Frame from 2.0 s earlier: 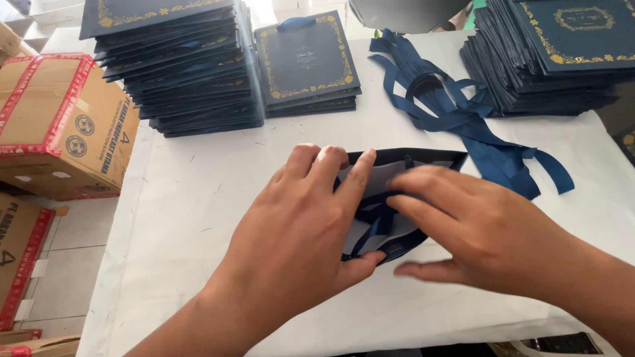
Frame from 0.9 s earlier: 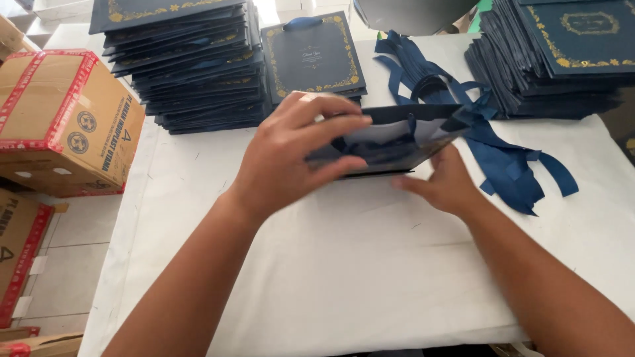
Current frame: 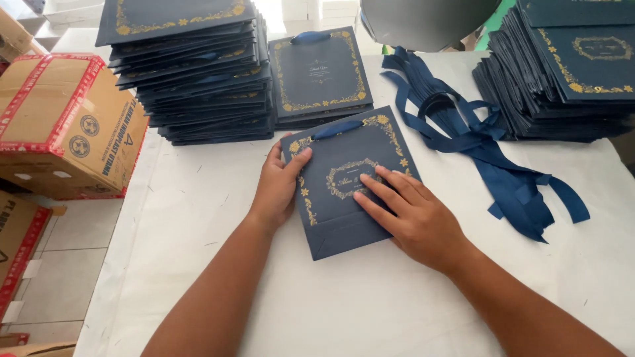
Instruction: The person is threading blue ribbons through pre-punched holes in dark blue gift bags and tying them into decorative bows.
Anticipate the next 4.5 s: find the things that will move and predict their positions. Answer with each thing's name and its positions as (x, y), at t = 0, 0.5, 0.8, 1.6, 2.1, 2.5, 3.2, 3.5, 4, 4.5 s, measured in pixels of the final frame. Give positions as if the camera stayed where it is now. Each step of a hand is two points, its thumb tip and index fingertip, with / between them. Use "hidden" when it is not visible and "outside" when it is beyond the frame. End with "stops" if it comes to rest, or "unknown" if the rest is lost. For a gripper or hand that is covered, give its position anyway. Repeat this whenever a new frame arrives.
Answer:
navy gift bag with gold border: (352, 183) (386, 27) (378, 15) (318, 72) stops
navy gift bag with gold border: (587, 48) (587, 48) (587, 48) (587, 48) (587, 48) (587, 48) (590, 65) (461, 136) (348, 247) (349, 253)
left hand: (312, 146)/(293, 134) (307, 151)/(324, 150) (316, 156)/(330, 159) (338, 180)/(329, 195) (336, 180)/(329, 194) (335, 180)/(329, 192) (334, 178)/(333, 193) (303, 156)/(309, 173) (350, 196)/(346, 185) (372, 262)/(372, 201)
right hand: (371, 221)/(355, 195) (420, 43)/(419, 38) (379, 35)/(393, 48) (289, 83)/(303, 44) (283, 77)/(301, 48) (308, 57)/(324, 58) (634, 89)/(630, 65) (525, 119)/(587, 71) (370, 161)/(376, 144) (459, 136)/(464, 134)

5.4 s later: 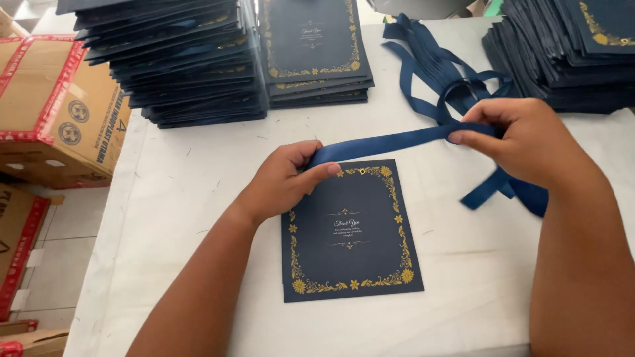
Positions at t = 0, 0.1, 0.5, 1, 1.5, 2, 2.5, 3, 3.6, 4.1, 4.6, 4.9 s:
blue satin ribbon: (397, 142) (395, 151) (417, 182) (376, 173) (381, 167) (382, 168) (383, 174) (386, 167) (388, 167) (386, 171) stops
left hand: (337, 165)/(324, 176) (344, 170)/(320, 176) (367, 179)/(359, 185) (346, 154)/(348, 168) (347, 157)/(349, 152) (353, 163)/(355, 155) (355, 171)/(353, 160) (355, 161)/(356, 155) (355, 164)/(350, 150) (355, 164)/(351, 156) (353, 158)/(357, 163) (361, 169)/(360, 168)
right hand: (453, 139)/(467, 143) (452, 146)/(462, 145) (348, 170)/(334, 142) (354, 172)/(353, 160) (356, 158)/(359, 155) (365, 158)/(365, 158) (365, 165)/(364, 164) (364, 158)/(364, 159) (365, 158)/(362, 159) (363, 160)/(359, 160) (366, 162)/(363, 162) (366, 163)/(362, 164)

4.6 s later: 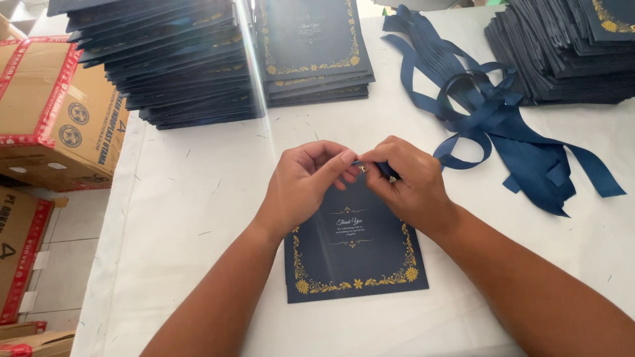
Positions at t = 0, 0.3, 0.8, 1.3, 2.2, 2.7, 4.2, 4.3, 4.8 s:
navy gift bag with gold border: (352, 229) (352, 229) (352, 229) (352, 229) (351, 245) (348, 236) (359, 237) (359, 237) (364, 245)
blue satin ribbon: (387, 171) (387, 171) (384, 172) (381, 168) (404, 156) (430, 154) (434, 152) (434, 151) (377, 194)
left hand: (352, 156)/(356, 160) (360, 167)/(360, 166) (354, 173)/(357, 171) (345, 168)/(349, 167) (353, 202)/(354, 158) (342, 186)/(362, 189) (347, 177)/(359, 178) (349, 176)/(361, 180) (337, 165)/(343, 168)
right hand: (365, 159)/(362, 159) (366, 160)/(362, 161) (361, 165)/(358, 163) (356, 164)/(357, 164) (380, 148)/(384, 151) (376, 189)/(382, 191) (369, 189)/(357, 151) (368, 189)/(359, 156) (351, 220)/(366, 167)

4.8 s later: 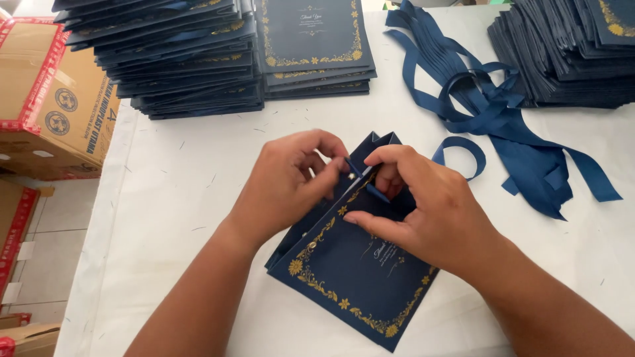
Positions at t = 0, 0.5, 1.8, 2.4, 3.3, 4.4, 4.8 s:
navy gift bag with gold border: (365, 246) (361, 256) (359, 254) (384, 249) (413, 256) stops
blue satin ribbon: (379, 193) (367, 192) (347, 145) (288, 138) (384, 170) (391, 165) (391, 167)
left hand: (338, 162)/(345, 165) (294, 127)/(286, 97) (358, 176)/(345, 175) (202, 91)/(214, 86) (376, 186)/(380, 173) (362, 157)/(360, 154) (360, 161)/(362, 151)
right hand: (351, 219)/(369, 165) (355, 195)/(344, 156) (355, 168)/(346, 161) (381, 215)/(381, 169) (384, 154)/(373, 146) (373, 152)/(370, 152) (372, 153)/(369, 149)

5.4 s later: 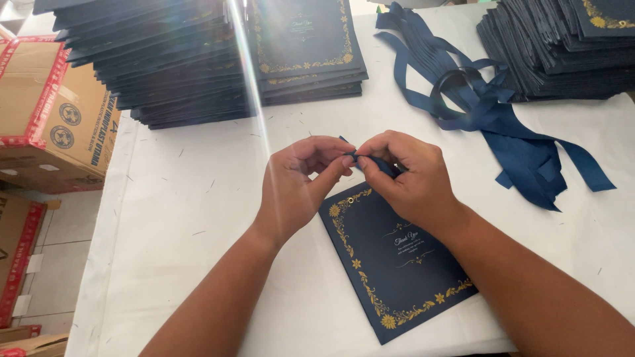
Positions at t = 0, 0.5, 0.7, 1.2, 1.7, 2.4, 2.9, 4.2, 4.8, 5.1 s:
navy gift bag with gold border: (404, 250) (404, 250) (404, 250) (404, 250) (404, 250) (407, 245) (364, 182) (386, 218) (386, 220) (390, 234)
blue satin ribbon: (382, 166) (351, 152) (350, 151) (374, 165) (376, 165) (402, 158) (382, 189) (369, 146) (358, 147) (332, 186)
left hand: (354, 160)/(355, 148) (342, 167)/(350, 159) (342, 165)/(349, 156) (345, 165)/(350, 154) (349, 159)/(349, 156) (352, 202)/(343, 197) (311, 146)/(308, 138) (324, 183)/(346, 175) (338, 197)/(343, 183) (287, 137)/(291, 121)
right hand: (363, 155)/(362, 154) (358, 160)/(355, 163) (359, 160)/(353, 161) (356, 157)/(354, 158) (356, 155)/(354, 156) (462, 183)/(454, 190) outside (348, 187)/(354, 194) (342, 198)/(350, 199) (333, 206)/(336, 180)

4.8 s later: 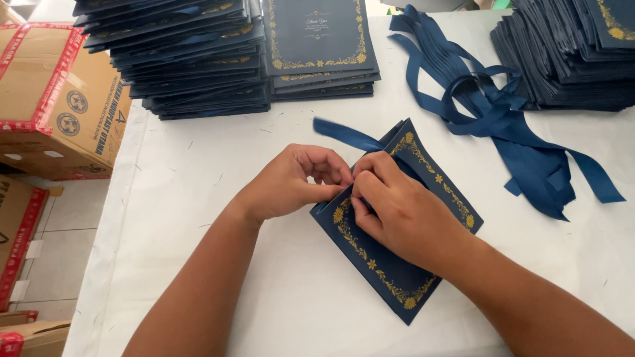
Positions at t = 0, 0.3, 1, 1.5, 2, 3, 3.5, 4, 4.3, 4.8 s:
navy gift bag with gold border: (397, 221) (401, 235) (399, 255) (370, 271) (369, 269) (369, 269) (369, 269) (369, 269) (369, 269) (360, 252)
blue satin ribbon: (372, 147) (343, 185) (371, 232) (355, 241) (355, 219) (355, 213) (356, 216) (353, 206) (353, 207) (339, 190)
left hand: (349, 196)/(355, 182) (299, 134)/(303, 118) (323, 196)/(304, 195) (321, 176)/(305, 185) (322, 157)/(307, 159) (338, 182)/(351, 169) (326, 179)/(311, 184) (322, 162)/(311, 166) (330, 158)/(315, 142) (310, 93)/(320, 95)
right hand: (354, 197)/(362, 198) (345, 204)/(348, 179) (386, 176)/(390, 172) (372, 185)/(381, 183) (375, 154)/(382, 154) (368, 188)/(372, 191) (373, 175)/(384, 183) (374, 158)/(382, 166) (366, 156)/(376, 146) (360, 123)/(355, 137)

